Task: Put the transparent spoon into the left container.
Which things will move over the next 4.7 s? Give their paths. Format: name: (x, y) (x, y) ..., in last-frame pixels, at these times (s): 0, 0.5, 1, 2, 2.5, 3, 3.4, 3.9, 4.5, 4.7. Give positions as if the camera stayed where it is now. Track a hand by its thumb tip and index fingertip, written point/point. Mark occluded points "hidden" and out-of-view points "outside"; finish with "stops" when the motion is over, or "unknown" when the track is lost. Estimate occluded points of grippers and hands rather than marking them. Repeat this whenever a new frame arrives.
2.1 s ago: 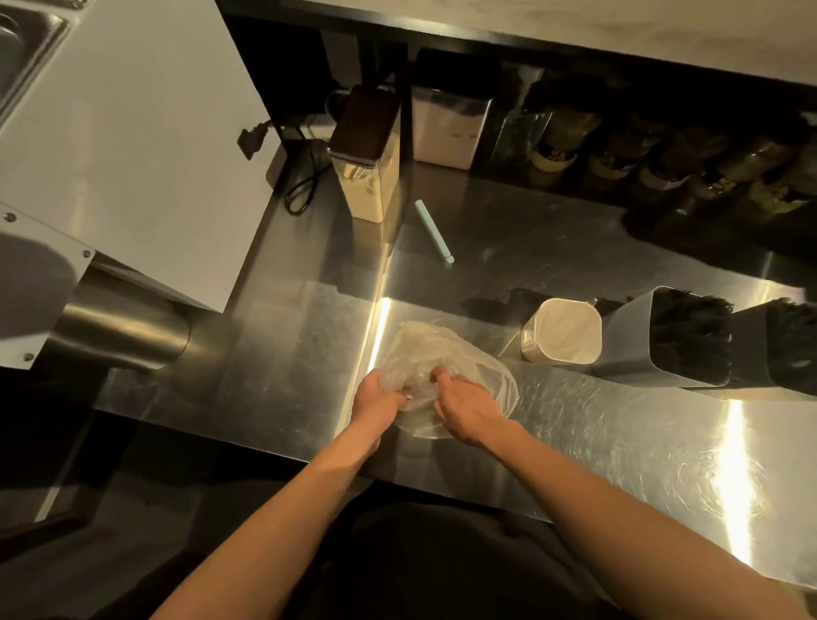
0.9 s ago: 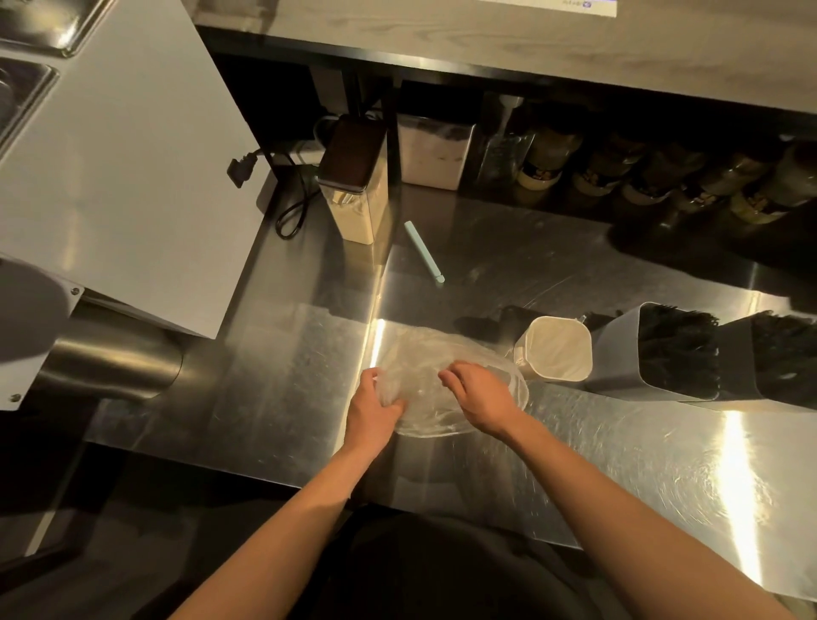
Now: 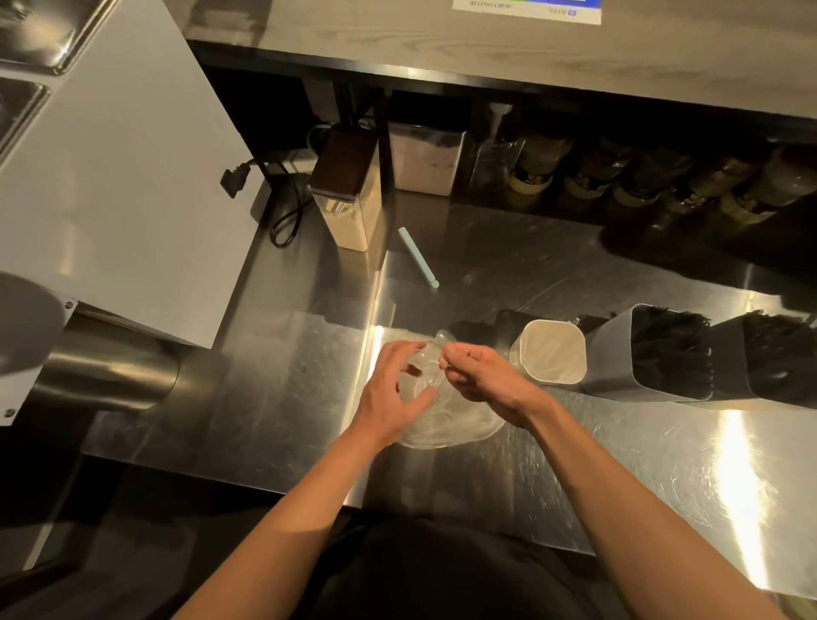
bunch of transparent spoons: (434, 355) (429, 371) (440, 363) (450, 358) (467, 348) (526, 352) hidden hidden hidden hidden
left hand: (435, 386)/(423, 344) (426, 336)/(431, 359) (428, 337)/(436, 352) (424, 339)/(436, 353) (444, 338)/(453, 350) (510, 319)/(517, 335) (526, 334)/(530, 338) (513, 335)/(518, 340) (428, 386)/(423, 333) (418, 370)/(407, 360)
right hand: (444, 344)/(444, 370) (421, 376)/(432, 390) (413, 375)/(416, 356) (498, 321)/(469, 332) (498, 324)/(473, 333) (533, 316)/(532, 337) (574, 317)/(580, 333) (563, 329)/(561, 332) (451, 391)/(446, 390) (445, 392)/(447, 364)

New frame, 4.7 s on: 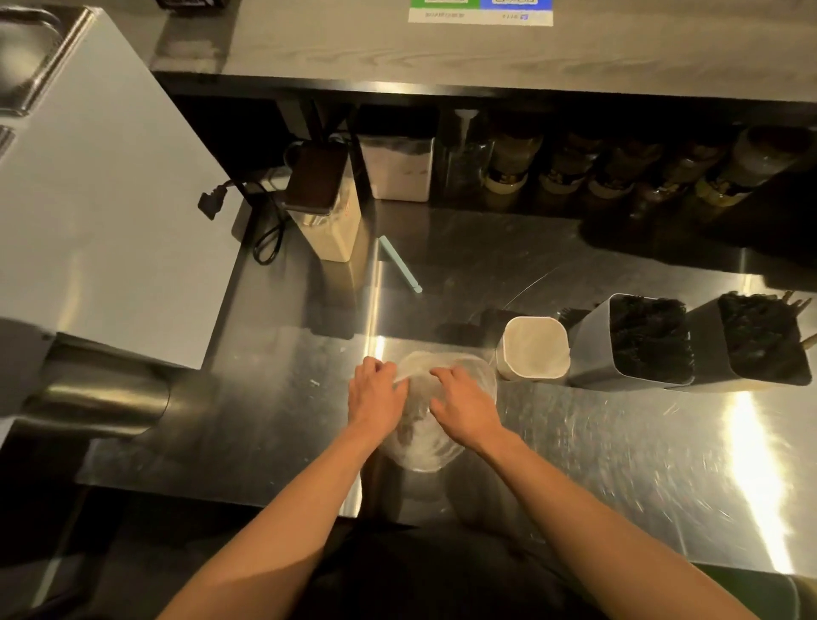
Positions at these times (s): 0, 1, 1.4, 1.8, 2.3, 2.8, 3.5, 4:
clear plastic bag of spoons: (424, 412) (428, 402) (438, 409) (431, 401) (432, 407) (437, 404) (439, 397) (430, 392)
left hand: (403, 376)/(393, 367) (404, 374)/(391, 379) (400, 380)/(406, 381) (391, 379)/(398, 371) (406, 385)/(414, 379) (427, 379)/(419, 376) (401, 378)/(403, 371) (392, 381)/(398, 373)
right hand: (430, 396)/(432, 367) (432, 403)/(431, 391) (436, 395)/(431, 394) (446, 373)/(442, 375) (431, 380)/(437, 392) (437, 396)/(439, 380) (442, 375)/(440, 357) (451, 357)/(453, 348)

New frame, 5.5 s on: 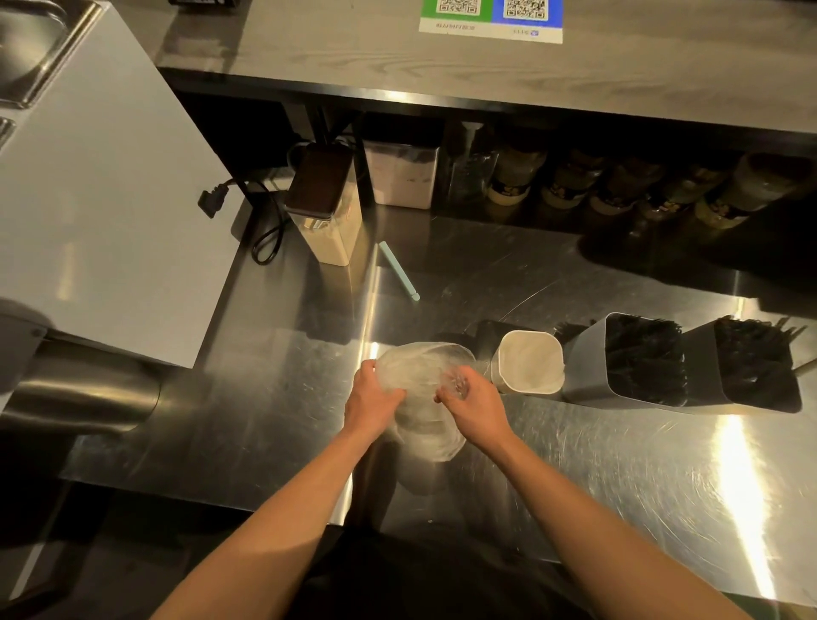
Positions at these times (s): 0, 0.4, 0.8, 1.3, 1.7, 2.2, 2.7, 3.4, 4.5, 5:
clear plastic bag of spoons: (424, 399) (436, 398) (444, 405) stops
bunch of transparent spoons: (454, 382) (448, 389) (458, 375) (484, 374) (497, 354) (528, 350) (502, 363) (505, 372) (499, 357) (501, 349)
left hand: (405, 388)/(381, 364) (423, 406)/(429, 389) (443, 365)/(443, 368) (452, 358)/(455, 360) (471, 334)/(467, 352) (471, 374)/(489, 366) (481, 351)/(488, 349) (504, 348)/(503, 353) (492, 326)/(488, 345) (478, 328)/(476, 347)
right hand: (439, 386)/(443, 389) (439, 390)/(441, 395) (434, 393)/(431, 392) (461, 381)/(459, 392) (474, 367)/(469, 370) (503, 350)/(503, 356) (495, 366)/(508, 370) (492, 398)/(502, 363) (485, 379)/(483, 350) (522, 314)/(504, 342)

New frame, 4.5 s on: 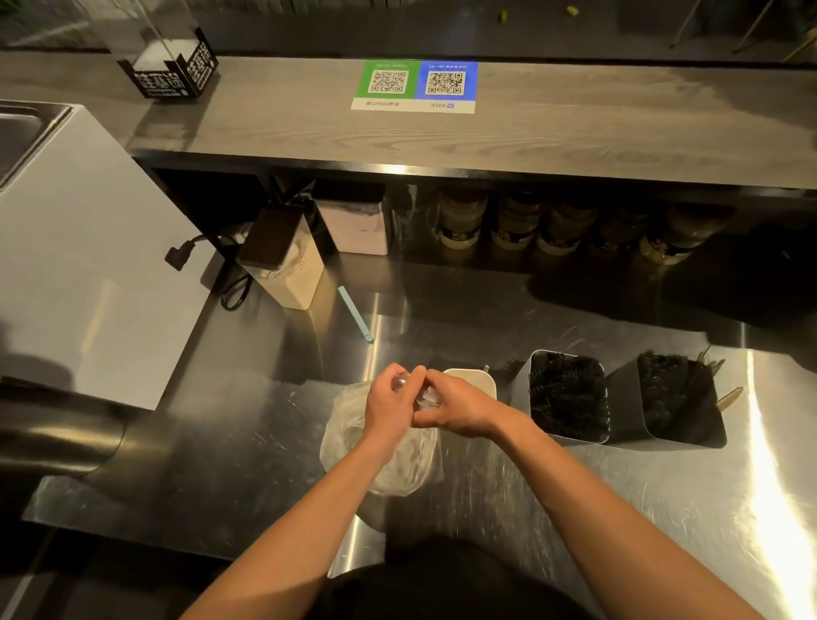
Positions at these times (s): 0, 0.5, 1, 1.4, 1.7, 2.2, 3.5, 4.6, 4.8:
bunch of transparent spoons: (423, 395) (425, 388) (421, 384) (403, 367) (413, 362) (417, 364) (430, 374) (462, 400) hidden
left hand: (417, 365)/(416, 383) (408, 368)/(403, 385) (405, 362)/(410, 378) (381, 363)/(393, 369) (388, 354)/(409, 361) (396, 360)/(406, 366) (420, 367)/(437, 374) (440, 363)/(456, 378) (429, 371)/(438, 377)
right hand: (404, 417)/(409, 388) (438, 354)/(427, 381) (440, 355)/(424, 377) (439, 368)/(427, 361) (412, 379)/(409, 380) (406, 383)/(422, 382) (458, 339)/(432, 340) (477, 363)/(484, 382) (477, 356)/(487, 373)

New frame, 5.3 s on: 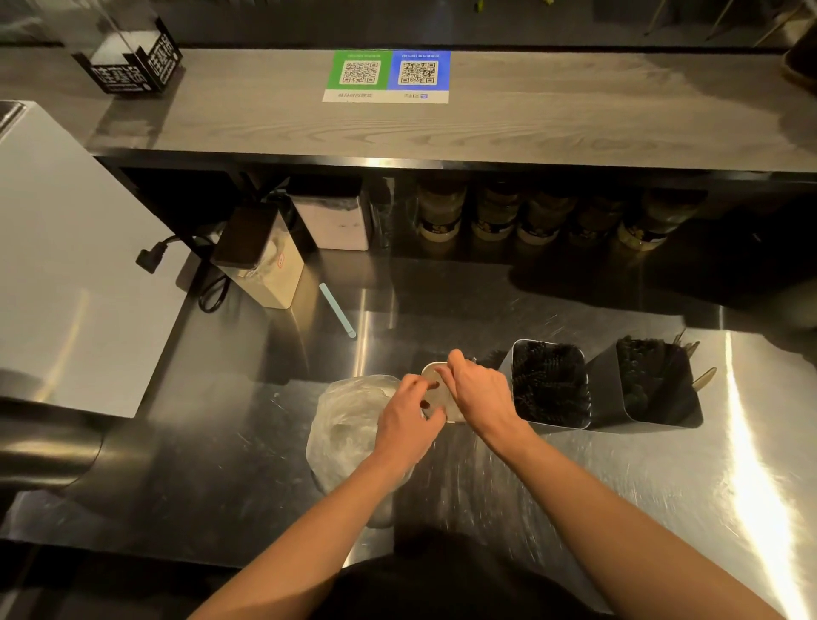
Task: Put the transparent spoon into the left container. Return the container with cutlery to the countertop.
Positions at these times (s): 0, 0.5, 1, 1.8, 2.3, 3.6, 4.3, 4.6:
small white container: (443, 392) (443, 392) (454, 393) (437, 379) (371, 200) (329, 70) (336, 85) (336, 85)
left hand: (446, 402)/(434, 381) (445, 399)/(432, 373) (435, 399)/(435, 377) (441, 402)/(411, 347) (398, 249)/(347, 172) (337, 78)/(280, 27) (533, 327)/(502, 274) (574, 414)/(510, 320)
right hand: (439, 364)/(452, 364) (437, 371)/(441, 372) (453, 396)/(470, 366) (416, 392)/(450, 345) (359, 194)/(403, 154) (347, 34)/(367, 29) (539, 279)/(542, 261) (569, 362)/(597, 334)

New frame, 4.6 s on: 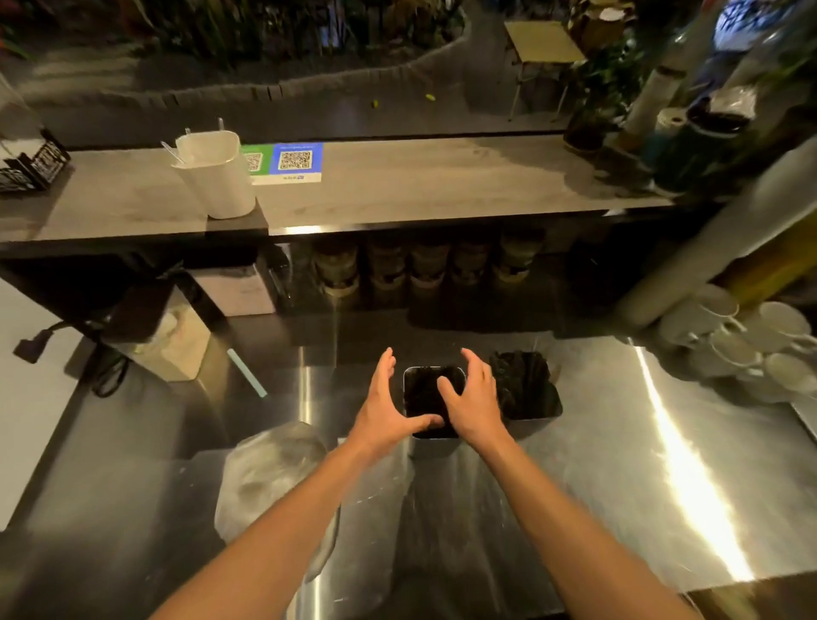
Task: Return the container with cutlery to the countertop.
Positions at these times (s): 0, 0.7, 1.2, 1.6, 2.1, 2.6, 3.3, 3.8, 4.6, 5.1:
gray container of black forks: (433, 407) (430, 394) (376, 260) (326, 165) (312, 148) stops
dark gray container of black cutlery: (526, 387) (526, 387) (526, 387) (526, 387) (526, 387) (526, 387) (526, 387) (526, 387) (522, 392) (497, 330)
left hand: (447, 419)/(391, 351) (446, 432)/(408, 360) (380, 288)/(339, 212) (340, 159)/(287, 95) (315, 146)/(280, 97) (311, 128)/(283, 101) (400, 221)/(365, 180) (530, 388)/(486, 333) (530, 440)/(490, 362) (481, 378)/(464, 308)
right hand: (442, 377)/(464, 351) (438, 375)/(456, 363) (384, 215)/(405, 212) (320, 82)/(349, 105) (301, 72)/(325, 95) (315, 75)/(331, 98) (399, 159)/(399, 165) (529, 333)/(536, 325) (529, 397)/(546, 383) (510, 338)/(523, 319)

